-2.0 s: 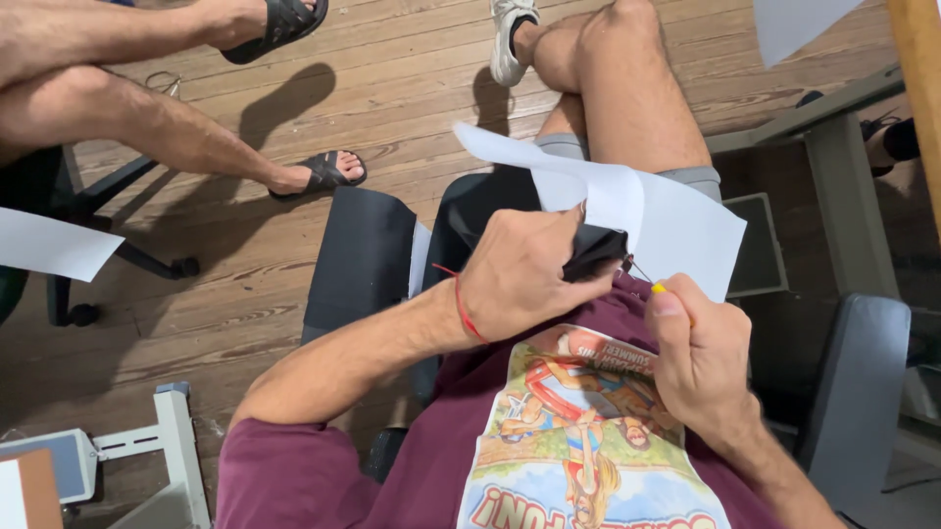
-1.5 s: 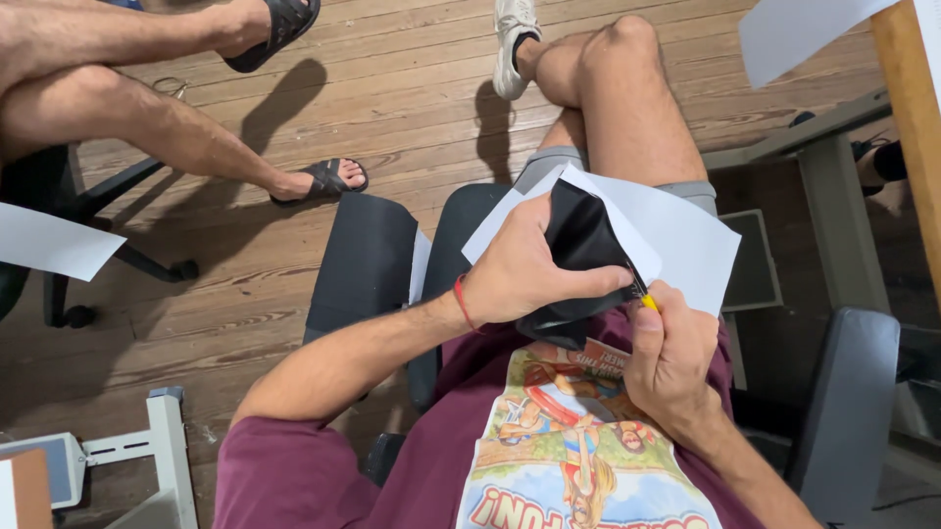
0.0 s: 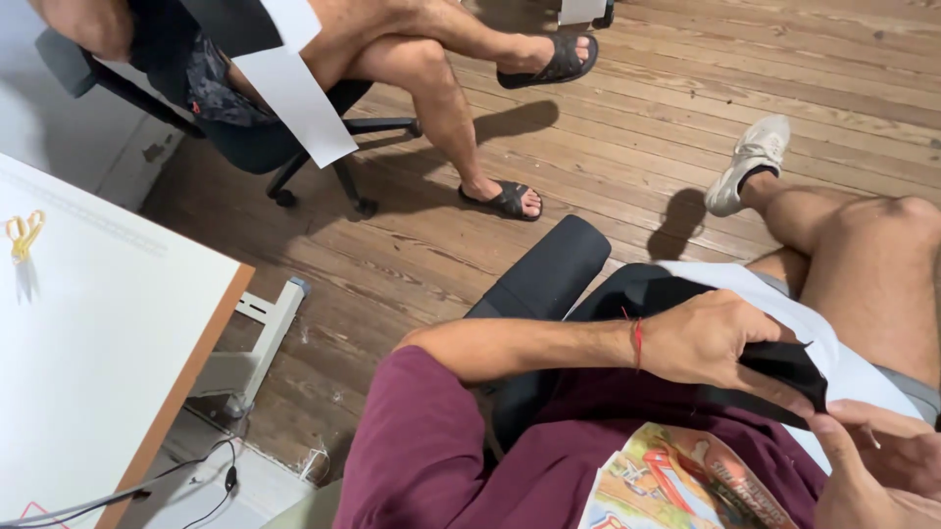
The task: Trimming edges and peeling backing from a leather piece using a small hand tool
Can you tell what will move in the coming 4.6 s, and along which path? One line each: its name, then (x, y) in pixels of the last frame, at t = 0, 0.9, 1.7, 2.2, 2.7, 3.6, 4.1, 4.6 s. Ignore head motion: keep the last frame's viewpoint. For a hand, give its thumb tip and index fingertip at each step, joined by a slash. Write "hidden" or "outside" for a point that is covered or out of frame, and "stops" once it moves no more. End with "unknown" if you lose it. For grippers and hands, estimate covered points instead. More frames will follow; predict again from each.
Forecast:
black leather piece with white backing: (784, 357) (785, 377) (797, 385) (799, 362) (794, 364) (793, 387) (789, 405) (796, 396)
yellow-handled seam ripper: hidden hidden (939, 453) (844, 519) (818, 495) (834, 479) outside (939, 457)
left hand: (800, 412)/(807, 379) (782, 417)/(771, 389) (836, 410)/(818, 411) (835, 392)/(758, 378) (836, 395)/(775, 388) (827, 468)/(731, 383) (819, 458)/(754, 410) (835, 423)/(843, 407)
right hand: (819, 399)/(846, 412) (811, 432)/(830, 445) (829, 444)/(894, 467) (852, 517)/outside (817, 500)/outside (844, 488)/(813, 509) (834, 468)/outside (842, 458)/(900, 489)

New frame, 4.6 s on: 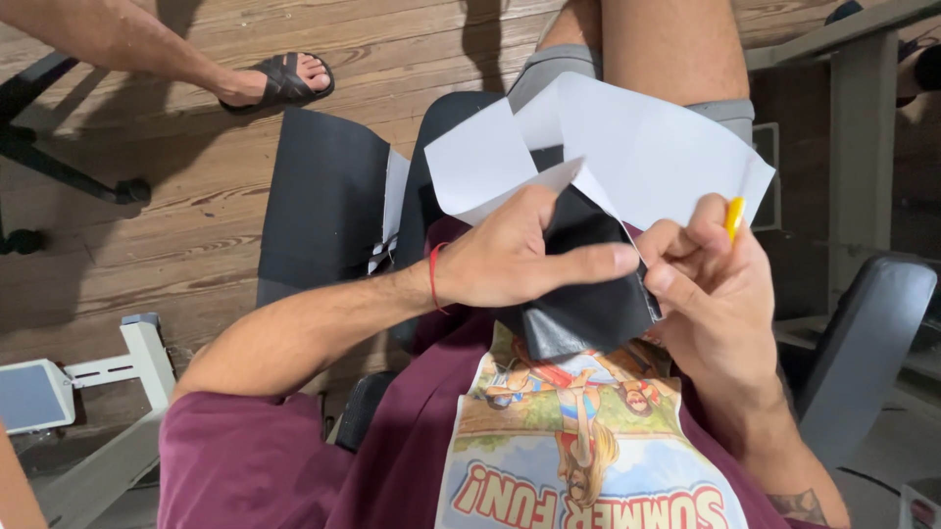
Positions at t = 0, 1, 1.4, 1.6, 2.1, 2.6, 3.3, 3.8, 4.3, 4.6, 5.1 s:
black leather piece with white backing: (591, 223) (575, 210) (575, 207) (574, 203) (588, 211) (597, 227) (589, 215) stops
yellow-handled seam ripper: (734, 215) (647, 307) (654, 292) (650, 292) (659, 298) (662, 296) (648, 295) (643, 300) (637, 295) (640, 295) (642, 287)
left hand: (627, 255)/(636, 217) (619, 231)/(552, 259) (623, 221)/(532, 247) (624, 213)/(607, 224) (633, 222)/(612, 240) (652, 277)/(563, 262) (635, 236)/(633, 214) (630, 233)/(582, 250) (629, 230)/(571, 251) (624, 226)/(594, 233) (630, 223)/(575, 240)
right hand: (651, 268)/(710, 259) (652, 322)/(671, 362) (654, 308)/(673, 339) (651, 308)/(666, 333) (661, 311)/(664, 339) (673, 311)/(668, 346) (652, 311)/(649, 333) (651, 318)/(646, 340) (648, 312)/(645, 345) (647, 311)/(646, 342) (644, 304)/(644, 331)

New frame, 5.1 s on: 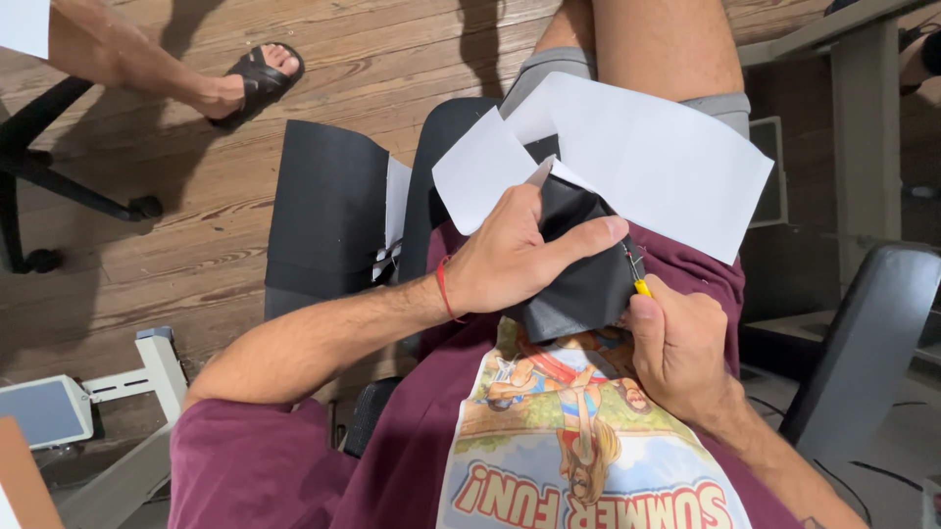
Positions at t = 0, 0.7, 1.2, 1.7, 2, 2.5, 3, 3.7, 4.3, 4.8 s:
black leather piece with white backing: (581, 210) (593, 230) (594, 234) (600, 254) (597, 247) (588, 226) (583, 227) (593, 233) (591, 242) (579, 234)
yellow-handled seam ripper: (641, 287) (639, 279) (745, 269) (755, 226) (725, 218) (664, 324) (649, 317) (650, 295) (727, 264) (732, 176)
left hand: (622, 223)/(568, 242) (631, 260)/(594, 267) (636, 292)/(591, 277) (628, 304)/(579, 290) (630, 293)/(646, 253) (625, 242)/(549, 268) (625, 245)/(538, 271) (614, 248)/(563, 293) (610, 277)/(563, 286) (605, 282)/(525, 260)
right hand: (643, 303)/(645, 330) (651, 287)/(635, 321) (725, 272)/(695, 284) (646, 285)/(711, 265) (650, 288)/(698, 266) (659, 336)/(696, 375) (656, 330)/(677, 379) (665, 305)/(646, 352) (644, 283)/(677, 300) (636, 262)/(708, 239)

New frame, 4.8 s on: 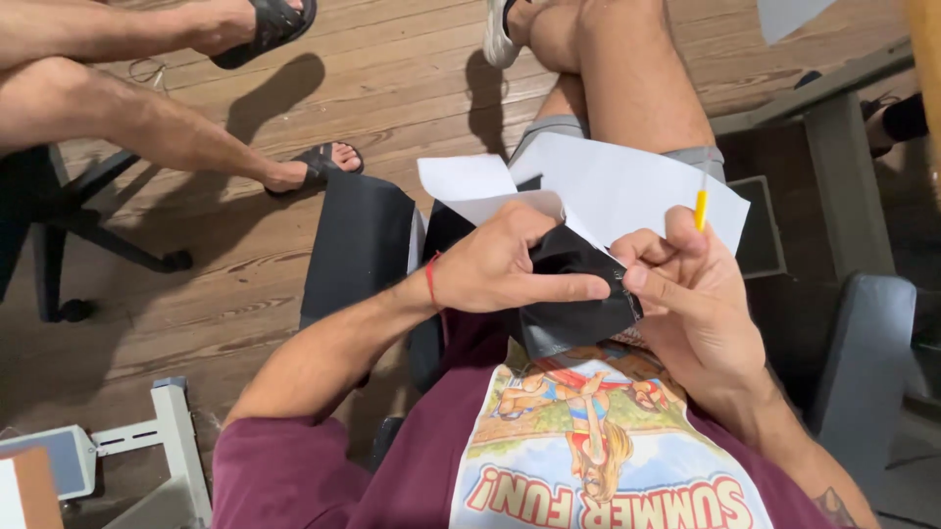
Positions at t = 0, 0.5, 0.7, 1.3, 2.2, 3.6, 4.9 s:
black leather piece with white backing: (578, 254) (554, 259) (538, 262) (487, 285) (477, 265) (509, 261) (518, 252)
yellow-handled seam ripper: (701, 204) (697, 178) (680, 188) (570, 307) (569, 272) (557, 272) (566, 269)
left hand: (602, 291)/(533, 275) (558, 229)/(518, 266) (528, 223)/(481, 268) (468, 246)/(431, 295) (517, 260)/(470, 280) (501, 218)/(485, 268) (507, 213)/(506, 263)
right hand: (628, 277)/(688, 258) (592, 263)/(672, 229) (584, 260)/(649, 241) (568, 308)/(618, 332) (564, 291)/(588, 295) (552, 283)/(576, 296) (569, 276)/(564, 290)

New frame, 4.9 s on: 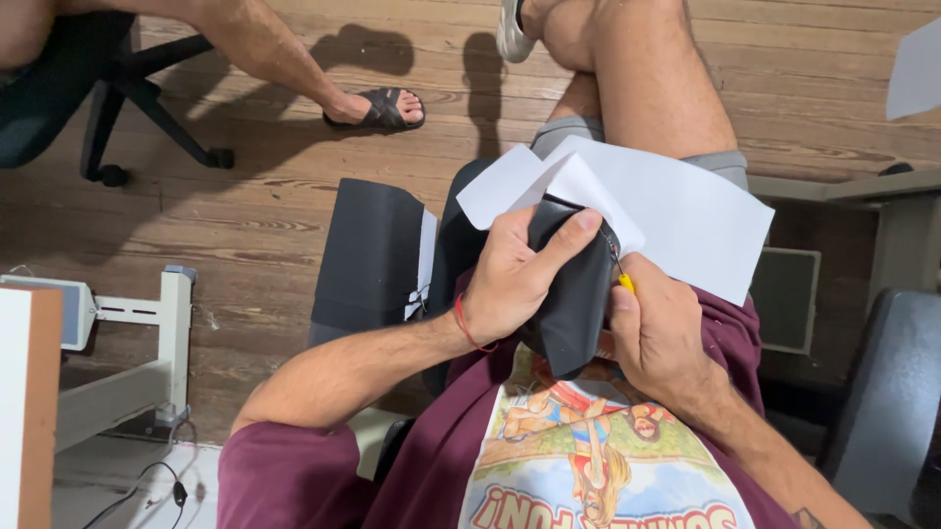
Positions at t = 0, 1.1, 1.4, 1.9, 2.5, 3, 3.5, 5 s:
yellow-handled seam ripper: (625, 281) (638, 275) (719, 241) (757, 212) (754, 219) (756, 206) (753, 223) (741, 231)
left hand: (593, 207)/(574, 256) (618, 253)/(592, 254) (607, 245)/(578, 253) (615, 291)/(546, 285) (610, 260)/(542, 278) (618, 276)/(573, 278) (610, 273)/(573, 278) (618, 310)/(537, 271)
right hand: (628, 289)/(615, 301) (648, 282)/(642, 313) (714, 249)/(678, 282) (644, 277)/(719, 259) (620, 267)/(710, 258) (631, 255)/(718, 243) (623, 259)/(708, 249) (628, 283)/(705, 265)

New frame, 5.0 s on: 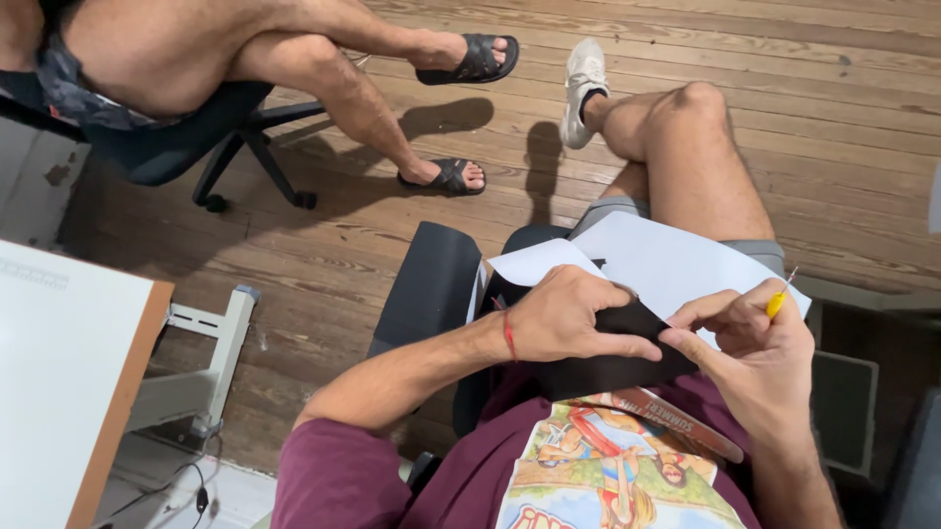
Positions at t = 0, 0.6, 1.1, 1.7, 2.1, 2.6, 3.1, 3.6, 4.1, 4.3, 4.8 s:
black leather piece with white backing: (635, 314) (635, 305) (628, 298) (628, 290) (629, 298) (639, 308) (635, 303) (633, 299) (635, 299) (632, 297) (632, 319)
yellow-handled seam ripper: (776, 301) (775, 306) (793, 283) (779, 311) (789, 307) (812, 315) (789, 317) (764, 303) (767, 310) (766, 311) (748, 314)
left hand: (658, 357)/(586, 315) (656, 334)/(605, 321) (663, 323)/(598, 319) (656, 326)/(592, 305) (655, 342)/(589, 310) (666, 342)/(601, 315) (667, 327)/(598, 321) (672, 315)/(653, 341) (665, 314)/(657, 308) (665, 307)/(641, 319) (658, 301)/(614, 317)
right hand: (669, 338)/(742, 328) (672, 316)/(742, 328) (786, 290)/(765, 290) (684, 312)/(752, 324) (689, 330)/(759, 322) (697, 326)/(775, 327) (682, 337)/(759, 333) (682, 344)/(740, 330) (680, 348)/(745, 333) (680, 350)/(743, 336) (666, 347)/(721, 339)

